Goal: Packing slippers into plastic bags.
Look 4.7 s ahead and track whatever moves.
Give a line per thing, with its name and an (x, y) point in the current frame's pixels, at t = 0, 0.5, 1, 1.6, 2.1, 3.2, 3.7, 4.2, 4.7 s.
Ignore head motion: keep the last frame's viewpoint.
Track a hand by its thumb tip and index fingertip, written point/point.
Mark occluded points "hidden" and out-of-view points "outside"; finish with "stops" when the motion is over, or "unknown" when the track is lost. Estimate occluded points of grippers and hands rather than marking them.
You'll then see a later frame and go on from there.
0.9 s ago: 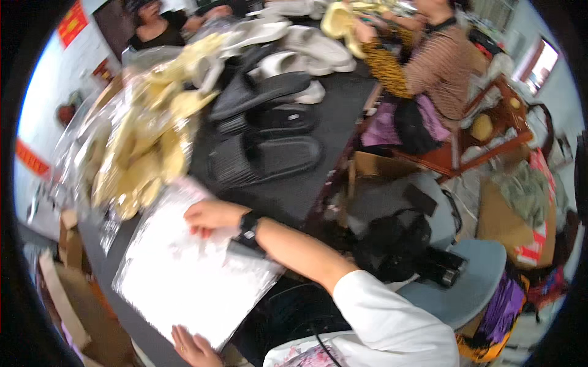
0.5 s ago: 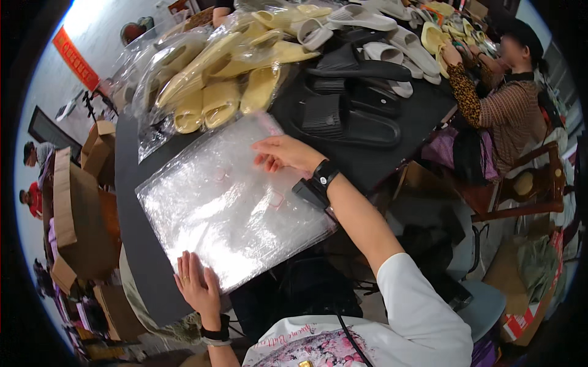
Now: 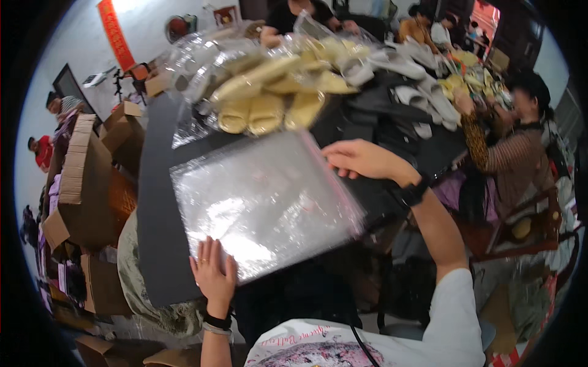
pair of yellow slippers: (259, 76) (262, 79) (236, 70) (262, 216) (263, 215) (245, 203) (244, 203) (344, 125) (233, 243)
clear plastic bag: (259, 72) (260, 76) (244, 68) (269, 214) (270, 215) (256, 208) (259, 207) (257, 207) (243, 213)
left hand: (228, 259)/(216, 243) (241, 262)/(225, 247) (241, 263)/(228, 245) (231, 267)/(223, 253) (219, 264)/(209, 256) (222, 275)/(197, 257) (248, 272)/(218, 249) (255, 271)/(226, 247) (254, 264)/(242, 243)
right hand: (332, 161)/(324, 157) (281, 81)/(270, 68) (277, 16)/outside (288, 153)/(286, 145) (305, 169)/(310, 170) (327, 179)/(320, 184) (263, 209)/(252, 197) (359, 125)/(350, 118) (249, 233)/(242, 231)

